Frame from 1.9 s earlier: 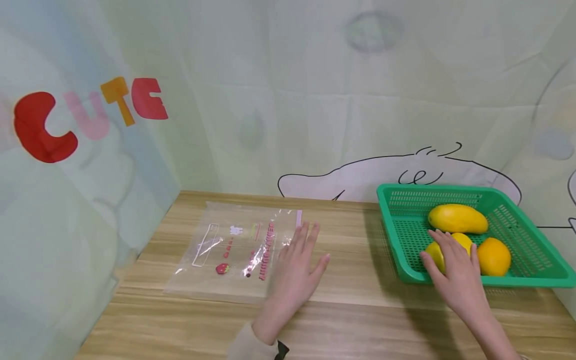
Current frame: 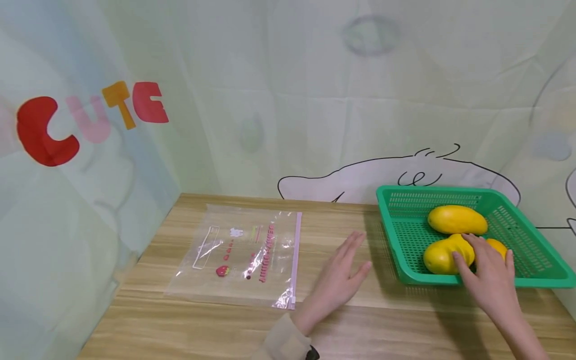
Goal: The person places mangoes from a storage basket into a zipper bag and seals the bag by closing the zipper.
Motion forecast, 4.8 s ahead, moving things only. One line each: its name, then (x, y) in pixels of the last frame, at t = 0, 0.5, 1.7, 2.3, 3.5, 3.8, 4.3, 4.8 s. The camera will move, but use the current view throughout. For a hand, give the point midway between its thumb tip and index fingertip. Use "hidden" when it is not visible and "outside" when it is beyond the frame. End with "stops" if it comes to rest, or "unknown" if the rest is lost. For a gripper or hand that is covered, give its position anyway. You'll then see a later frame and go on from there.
left hand: (355, 245) (365, 249) (386, 249) unknown
right hand: (445, 241) (452, 245) (489, 246) (501, 245) (535, 241) (536, 244) stops

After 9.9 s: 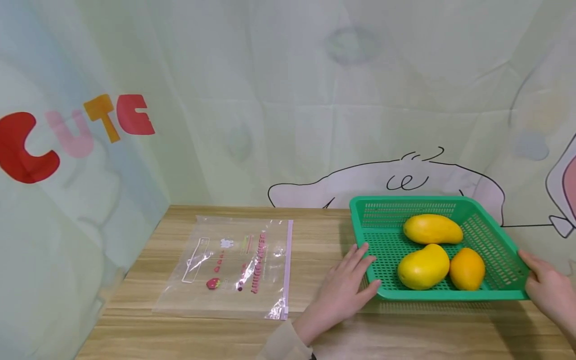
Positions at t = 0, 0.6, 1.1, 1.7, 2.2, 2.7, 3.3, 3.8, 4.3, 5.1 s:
right hand: (514, 255) (511, 257) (512, 258) (510, 257) (510, 257) (510, 259) (510, 259) (509, 258) (506, 257) (499, 255)

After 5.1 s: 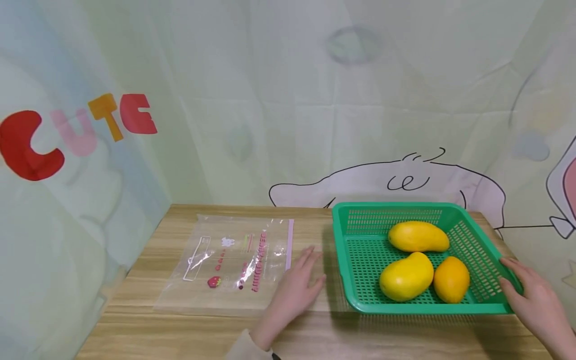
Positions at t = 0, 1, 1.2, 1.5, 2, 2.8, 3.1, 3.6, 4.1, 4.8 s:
left hand: (312, 261) (290, 258) (287, 257) (284, 257) (281, 262) stops
right hand: (486, 264) (473, 263) (470, 262) (464, 261) (451, 260) (442, 259) (438, 257) (428, 254) (418, 251) (404, 252)

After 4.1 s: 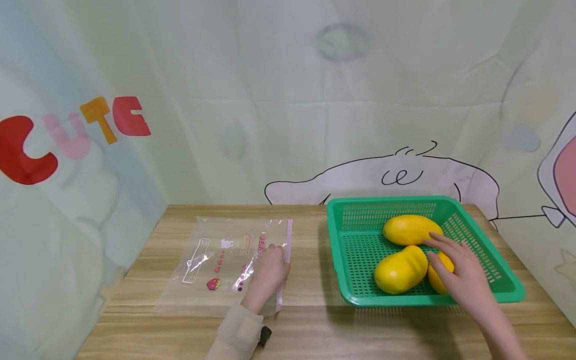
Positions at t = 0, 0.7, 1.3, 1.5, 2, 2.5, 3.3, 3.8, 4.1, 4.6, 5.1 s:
clear zipper bag with pink print: (230, 265) (231, 265) (234, 264) (236, 264) (239, 264) (243, 265) (250, 265) (257, 264) (262, 263) (269, 262) (272, 262)
left hand: (272, 262) (273, 259) (275, 255) (276, 254) (277, 252) (280, 252) (284, 254) (289, 254) (291, 252) (295, 250) (298, 249)
right hand: (411, 245) (398, 246) (390, 246) (389, 245) (385, 244) (380, 244) (366, 243) (351, 242) (340, 240) (315, 238) (306, 241)

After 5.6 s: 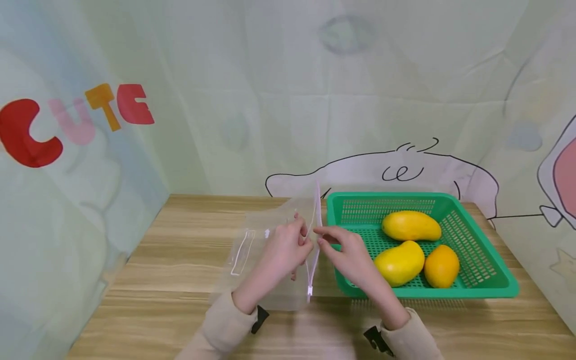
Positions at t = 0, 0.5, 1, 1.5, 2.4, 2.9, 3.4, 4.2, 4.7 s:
clear zipper bag with pink print: (272, 252) (274, 249) (274, 246) (275, 244) (280, 244) stops
left hand: (296, 240) (293, 235) (287, 229) (282, 223) (267, 218) (267, 214) (280, 214) (289, 217) (288, 215)
right hand: (305, 233) (307, 234) (310, 234) (312, 235) (321, 236) (325, 237) (323, 237) (325, 235) (330, 235)

